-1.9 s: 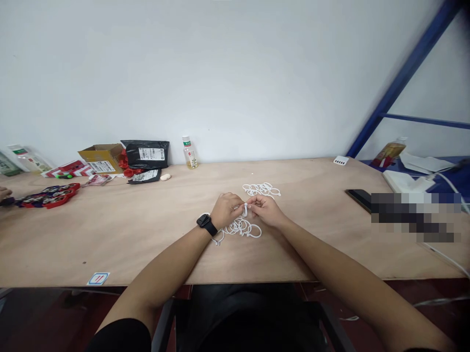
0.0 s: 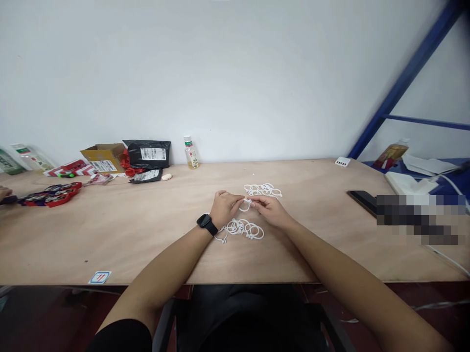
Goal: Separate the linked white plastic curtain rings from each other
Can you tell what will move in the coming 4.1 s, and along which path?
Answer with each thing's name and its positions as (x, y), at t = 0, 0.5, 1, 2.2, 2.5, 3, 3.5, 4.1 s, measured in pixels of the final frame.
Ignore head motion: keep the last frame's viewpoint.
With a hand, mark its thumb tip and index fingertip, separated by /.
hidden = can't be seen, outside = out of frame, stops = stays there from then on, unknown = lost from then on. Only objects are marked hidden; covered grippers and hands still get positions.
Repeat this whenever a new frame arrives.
white plastic curtain ring: (245, 205) (245, 209) (246, 211) (281, 199) stops
white plastic curtain ring: hidden hidden hidden (251, 227) (252, 227) (253, 208) stops
left hand: (244, 201)/(246, 200) (248, 205)/(249, 205) (249, 205)/(249, 208) (242, 215)/(244, 217) (242, 212)/(246, 211) (248, 210)/(251, 204) (249, 207)/(248, 206) (250, 207)/(248, 208)
right hand: (251, 204)/(245, 199) (250, 203)/(247, 205) (250, 205)/(249, 209) (252, 226)/(250, 227) (253, 222)/(249, 224) (254, 203)/(250, 203) (252, 204)/(249, 202) (251, 203)/(249, 206)

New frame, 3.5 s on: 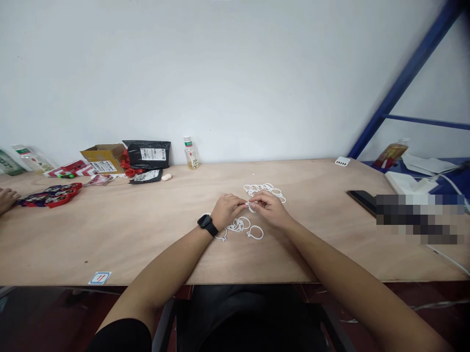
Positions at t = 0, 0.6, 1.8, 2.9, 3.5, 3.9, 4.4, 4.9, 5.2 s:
white plastic curtain ring: (252, 206) (252, 210) (286, 200) (286, 200) (286, 200) (286, 200) (286, 200) hidden hidden
white plastic curtain ring: hidden hidden (247, 208) (246, 209) (247, 211) (248, 210) (247, 208) (265, 206) hidden
left hand: (248, 207)/(247, 206) (250, 207)/(247, 208) (244, 204)/(244, 205) (244, 205)/(246, 206) (246, 208)/(247, 209) (248, 206)/(247, 207) (247, 204)/(247, 206) (254, 231)/(250, 227) (249, 218)/(247, 220)
right hand: (251, 204)/(248, 202) (250, 203)/(249, 206) (250, 207)/(247, 201) (249, 206)/(247, 205) (249, 206)/(249, 208) (250, 204)/(249, 207) (250, 203)/(248, 206) (266, 191)/(263, 188) (254, 202)/(253, 203)

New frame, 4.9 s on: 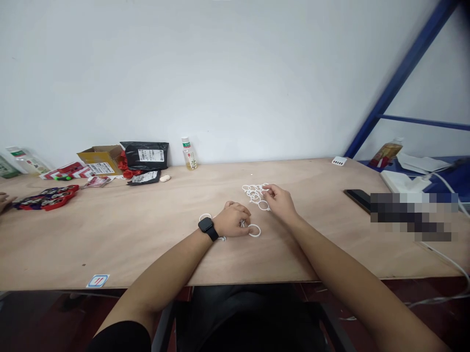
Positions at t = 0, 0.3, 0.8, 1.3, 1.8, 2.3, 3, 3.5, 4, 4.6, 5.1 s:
white plastic curtain ring: (254, 230) (251, 226) (253, 222) (251, 222) (249, 212) (249, 211) (263, 204) hidden hidden hidden hidden
white plastic curtain ring: hidden hidden hidden hidden hidden hidden (235, 216) (243, 209) (245, 212) (246, 208) (259, 203)
left hand: (253, 230)/(249, 227) (248, 218)/(246, 220) (242, 215)/(244, 214) (249, 219)/(243, 218) (246, 208)/(244, 210) (246, 208)/(246, 209) (238, 214)/(238, 212) (244, 204)/(244, 204) (248, 208)/(245, 208) (245, 203)/(244, 204) (231, 213)/(234, 213)
right hand: (265, 191)/(262, 188) (253, 201)/(252, 203) (252, 217)/(248, 216) (252, 217)/(251, 218) (248, 209)/(245, 208) (248, 206)/(248, 208) (262, 194)/(258, 194) (248, 205)/(243, 204) (248, 206)/(247, 208) (248, 202)/(246, 203) (257, 198)/(254, 195)

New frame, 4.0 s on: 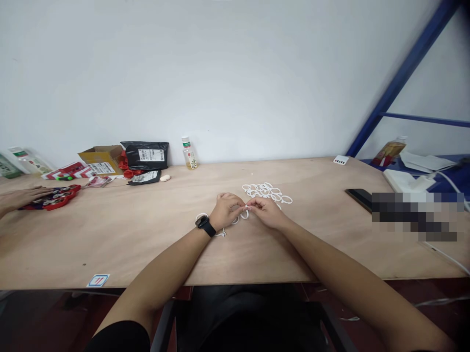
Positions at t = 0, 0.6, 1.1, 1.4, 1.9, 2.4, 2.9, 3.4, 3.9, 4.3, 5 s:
white plastic curtain ring: (245, 212) (246, 208) (259, 203) hidden hidden hidden hidden hidden hidden hidden hidden
white plastic curtain ring: hidden hidden (234, 215) (239, 210) (248, 209) (247, 210) (248, 203) hidden hidden hidden hidden
white plastic curtain ring: hidden hidden hidden (238, 218) (238, 218) (238, 218) (238, 218) (242, 211) (242, 211) (240, 210) (242, 207)
left hand: (248, 208)/(245, 208) (245, 203)/(244, 204) (231, 213)/(233, 213) (238, 207)/(241, 204) (246, 206)/(246, 205) (246, 206)/(244, 208) (243, 204)/(245, 203) (236, 209)/(239, 208) (241, 209)/(242, 209) (240, 208)/(242, 206) (248, 209)/(247, 205)
right hand: (247, 207)/(246, 208) (248, 202)/(246, 203) (257, 198)/(253, 195) (246, 208)/(243, 207) (247, 206)/(242, 209) (246, 204)/(246, 206) (250, 201)/(246, 199) (247, 208)/(243, 203) (246, 210)/(241, 210) (246, 212)/(241, 210) (246, 205)/(243, 205)

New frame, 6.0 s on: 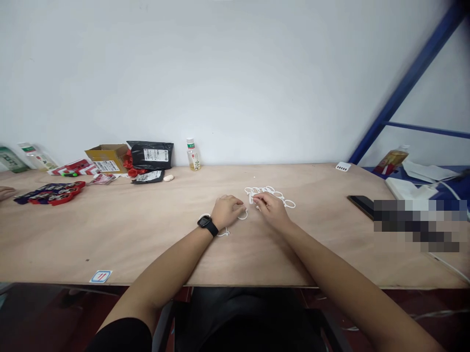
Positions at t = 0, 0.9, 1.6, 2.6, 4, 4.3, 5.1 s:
white plastic curtain ring: (242, 214) (248, 206) (248, 211) (257, 203) hidden hidden hidden
left hand: (246, 207)/(243, 205) (250, 210)/(249, 206) (249, 206)/(248, 208) (234, 219)/(235, 211) (245, 210)/(244, 210) (248, 210)/(245, 209) (247, 205)/(246, 207)
right hand: (255, 198)/(252, 200) (251, 203)/(250, 204) (250, 205)/(247, 207) (258, 200)/(254, 197) (251, 208)/(249, 209) (249, 206)/(248, 208) (249, 204)/(247, 206)

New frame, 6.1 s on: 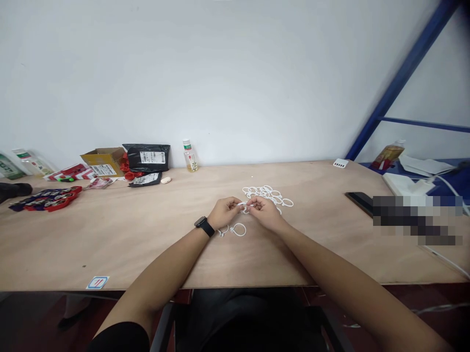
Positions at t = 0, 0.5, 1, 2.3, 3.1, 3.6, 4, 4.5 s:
white plastic curtain ring: (239, 230) (239, 230) (239, 230) (239, 230) (239, 230) (239, 230) (244, 225) (246, 209)
left hand: (245, 206)/(243, 206) (239, 194)/(236, 197) (239, 194)/(236, 199) (245, 206)/(242, 195) (245, 207)/(245, 197) (231, 197)/(234, 199) (236, 200)/(239, 204) (243, 209)/(245, 206)
right hand: (247, 206)/(247, 205) (258, 198)/(255, 191) (260, 200)/(260, 188) (246, 204)/(245, 204) (246, 203)/(245, 201) (249, 207)/(246, 204) (241, 227)/(235, 223) (247, 206)/(244, 208)

